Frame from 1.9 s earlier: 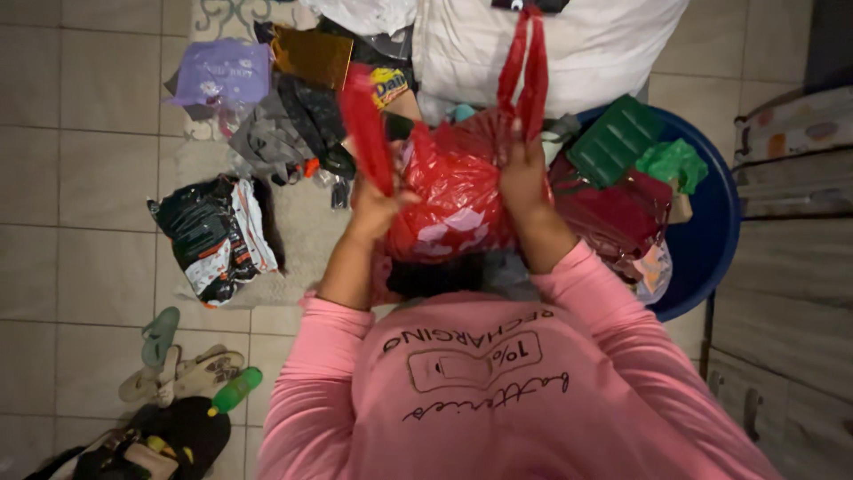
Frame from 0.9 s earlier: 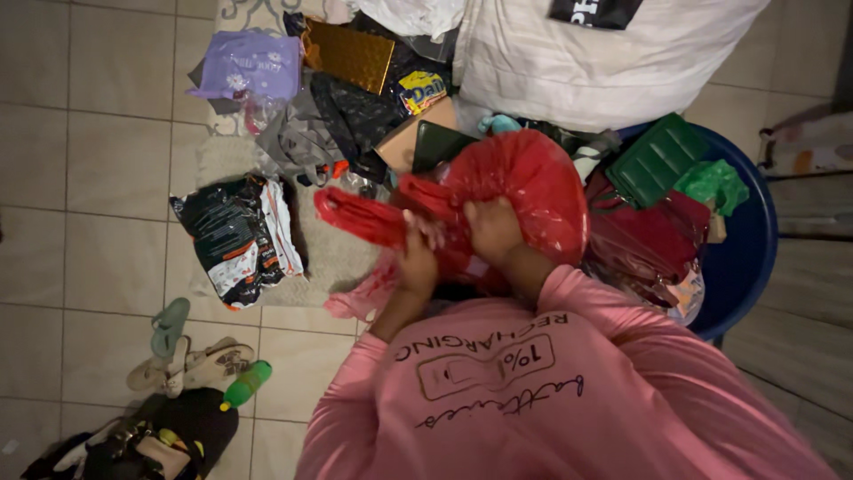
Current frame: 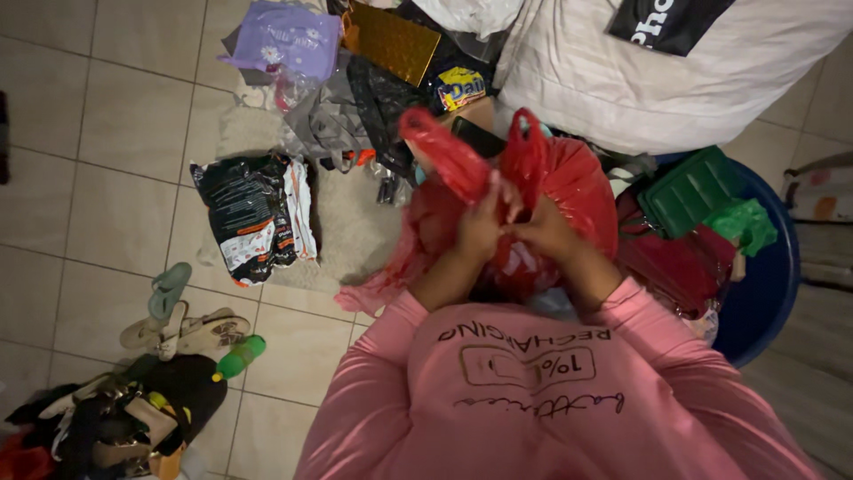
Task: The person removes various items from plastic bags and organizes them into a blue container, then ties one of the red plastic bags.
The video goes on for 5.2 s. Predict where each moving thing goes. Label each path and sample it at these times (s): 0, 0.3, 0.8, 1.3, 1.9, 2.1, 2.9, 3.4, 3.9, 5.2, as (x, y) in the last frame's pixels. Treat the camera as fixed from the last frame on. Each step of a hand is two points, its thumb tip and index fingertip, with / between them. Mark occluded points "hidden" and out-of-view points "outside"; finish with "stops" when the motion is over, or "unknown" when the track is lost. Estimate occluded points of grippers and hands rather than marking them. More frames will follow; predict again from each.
red plastic bag: (517, 213) (512, 213) (511, 215) (512, 212) (504, 213) (498, 217) (495, 223) (501, 225) (495, 226) (489, 215)
left hand: (512, 217)/(495, 181) (553, 251)/(555, 212) (504, 243)/(488, 193) (483, 218)/(491, 204) (509, 213)/(509, 200) (494, 200)/(506, 214) (530, 240)/(543, 223) (510, 239)/(516, 220) (503, 228)/(519, 201) (498, 226)/(505, 219)
right hand: (504, 230)/(503, 190) (503, 234)/(497, 202) (507, 231)/(502, 212) (509, 216)/(515, 204) (511, 223)/(504, 206) (521, 209)/(520, 198) (501, 240)/(510, 212) (508, 206)/(506, 180) (504, 245)/(498, 202) (514, 203)/(513, 193)

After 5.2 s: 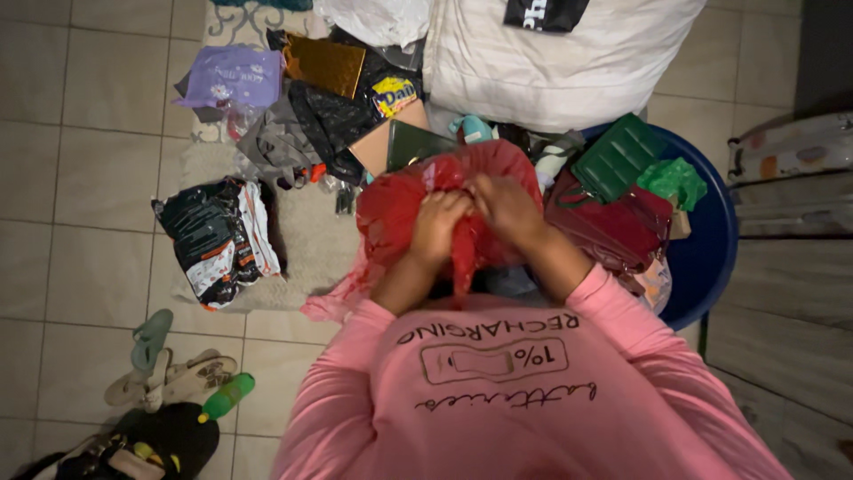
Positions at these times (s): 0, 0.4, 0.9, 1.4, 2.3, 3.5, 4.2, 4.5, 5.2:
red plastic bag: (450, 208) (450, 208) (449, 213) (447, 212) (448, 201) (443, 187) (455, 211) stops
left hand: (461, 217)/(467, 209) (448, 209)/(451, 189) (451, 208)/(460, 194) (453, 217)/(450, 203) (447, 198)/(461, 197) (492, 222)/(490, 221) (511, 191)/(517, 175) (486, 213)/(488, 179) (465, 231)/(455, 221)
right hand: (472, 193)/(471, 183) (470, 198)/(477, 203) (470, 204)/(474, 212) (466, 202)/(474, 202) (482, 170)/(474, 167) (534, 97)/(517, 123) (490, 216)/(483, 198) (495, 178)/(501, 171) (484, 211)/(478, 190)

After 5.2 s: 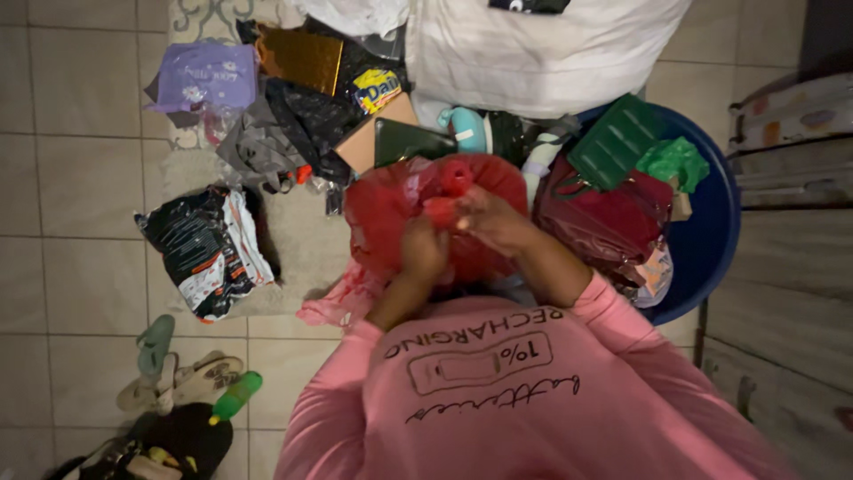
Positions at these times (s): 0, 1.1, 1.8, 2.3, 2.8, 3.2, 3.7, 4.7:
left hand: (446, 231)/(436, 220) (445, 239)/(443, 221) (412, 221)/(417, 205) (439, 231)/(435, 217) (417, 259)/(429, 216) (427, 239)/(422, 207) (433, 242)/(436, 200) (440, 238)/(431, 217)
right hand: (456, 217)/(449, 195) (447, 209)/(433, 192) (437, 219)/(424, 207) (442, 207)/(435, 202) (449, 198)/(447, 192) (439, 244)/(442, 205) (452, 240)/(441, 216) (447, 241)/(444, 225)

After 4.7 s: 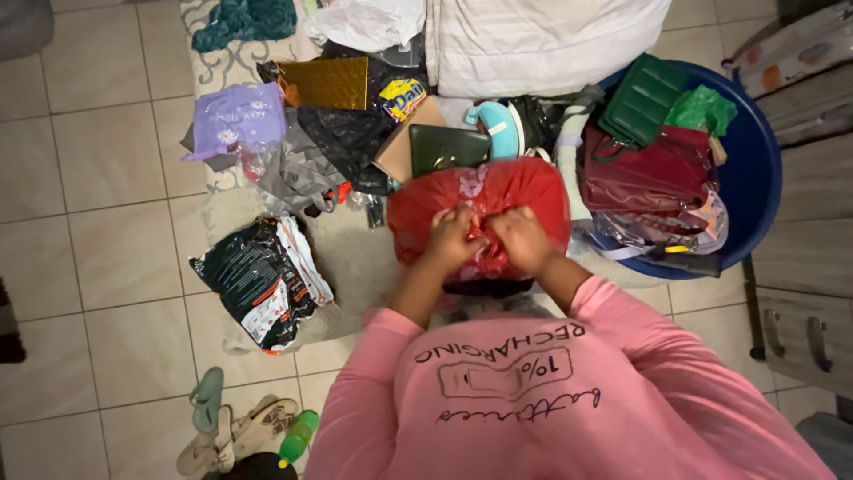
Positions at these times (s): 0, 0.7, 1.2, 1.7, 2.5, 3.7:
red plastic bag: (478, 219) (482, 224) (478, 226) (507, 216) (797, 251) outside
left hand: (486, 242)/(475, 223) (487, 243)/(473, 240) (487, 248)/(485, 243) (451, 238)/(417, 224) (689, 238)/(724, 238) outside
right hand: (494, 244)/(489, 228) (493, 236)/(493, 200) (493, 249)/(493, 236) (536, 196)/(540, 167) outside outside

